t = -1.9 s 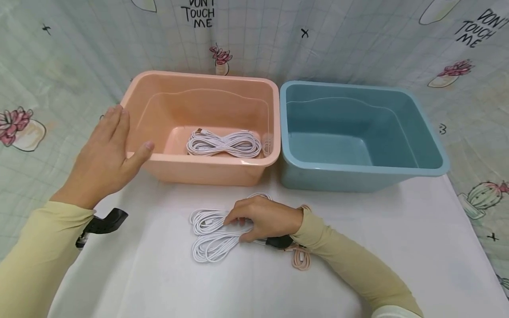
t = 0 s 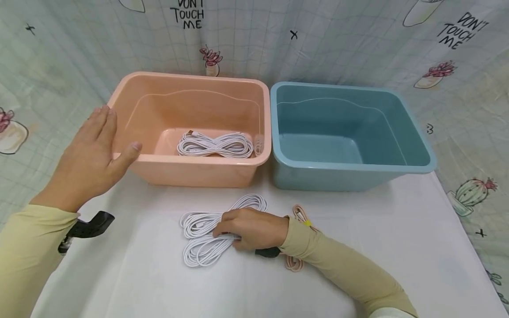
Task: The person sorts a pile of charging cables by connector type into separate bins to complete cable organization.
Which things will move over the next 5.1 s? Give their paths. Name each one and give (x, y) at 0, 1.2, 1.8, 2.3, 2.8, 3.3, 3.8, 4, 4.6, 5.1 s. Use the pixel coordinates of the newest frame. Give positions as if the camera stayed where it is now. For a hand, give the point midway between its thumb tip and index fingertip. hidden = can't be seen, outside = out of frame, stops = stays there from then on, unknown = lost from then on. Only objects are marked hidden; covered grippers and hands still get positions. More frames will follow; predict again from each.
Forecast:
coiled white cable: (227, 238) (228, 236) (226, 232) (221, 231) (215, 229) (216, 223) (215, 217) (215, 216) (213, 210) (210, 203)
right hand: (222, 240) (222, 235) (223, 231) (219, 230) (212, 229) (212, 225) (214, 218) (214, 217) (211, 210) (207, 202)

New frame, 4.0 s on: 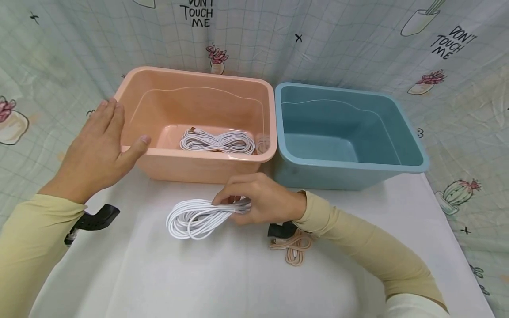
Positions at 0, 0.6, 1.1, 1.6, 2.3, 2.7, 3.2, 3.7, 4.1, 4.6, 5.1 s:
coiled white cable: (223, 210) (223, 204) (221, 197) (217, 187) (212, 161) (209, 140) (213, 105) (219, 78) (220, 73) (215, 84) (212, 89)
right hand: (222, 211) (221, 204) (218, 197) (215, 187) (208, 162) (208, 141) (215, 108) (218, 81) (218, 74) (213, 83) (210, 89)

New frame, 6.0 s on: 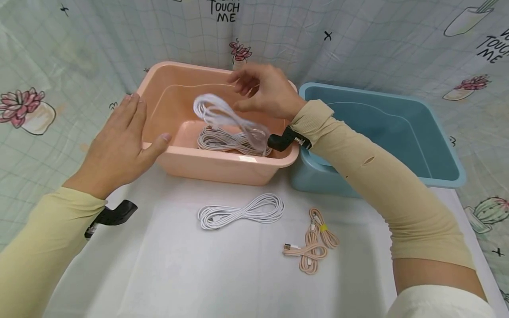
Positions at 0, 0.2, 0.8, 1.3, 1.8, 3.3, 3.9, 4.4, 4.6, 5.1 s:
coiled white cable: (233, 122) (236, 138) stops
right hand: (230, 95) (230, 99) (234, 97) (239, 115) (245, 143) (237, 215) (237, 213) (236, 214) stops

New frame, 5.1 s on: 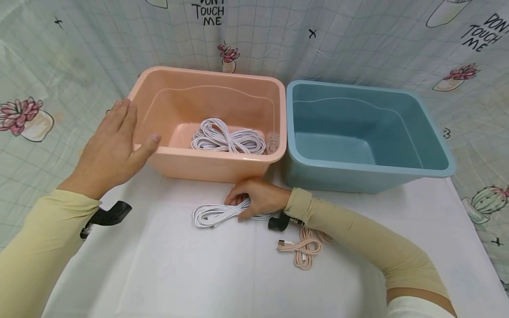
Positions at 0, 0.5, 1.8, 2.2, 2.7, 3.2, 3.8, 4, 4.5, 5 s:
coiled white cable: (236, 210) (236, 210) (234, 205) (231, 204) (228, 205) (224, 200) (225, 169) (227, 158) (227, 124) (220, 100)
right hand: (230, 215) (230, 214) (225, 209) (222, 208) (218, 209) (215, 205) (216, 175) (218, 162) (218, 126) (214, 100)

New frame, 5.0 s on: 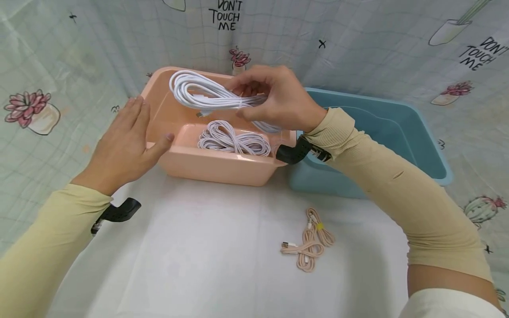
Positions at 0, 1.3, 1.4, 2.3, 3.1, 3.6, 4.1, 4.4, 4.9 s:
coiled white cable: (234, 102) (231, 94) (231, 94) (245, 143) stops
right hand: (233, 102) (227, 93) (227, 94) (239, 102) (277, 184) (292, 228) (296, 237) (297, 241) (308, 238)

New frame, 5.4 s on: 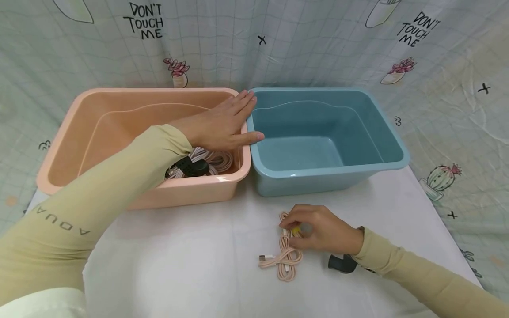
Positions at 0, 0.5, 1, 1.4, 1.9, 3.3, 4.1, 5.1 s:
pink cable with yellow tie: (296, 231) (295, 231) (296, 230) (296, 227) (297, 226) (313, 219) (311, 220) (318, 160)
right hand: (283, 237) (288, 235) (291, 225) (288, 225) (288, 225) (307, 220) (303, 222) (314, 162)

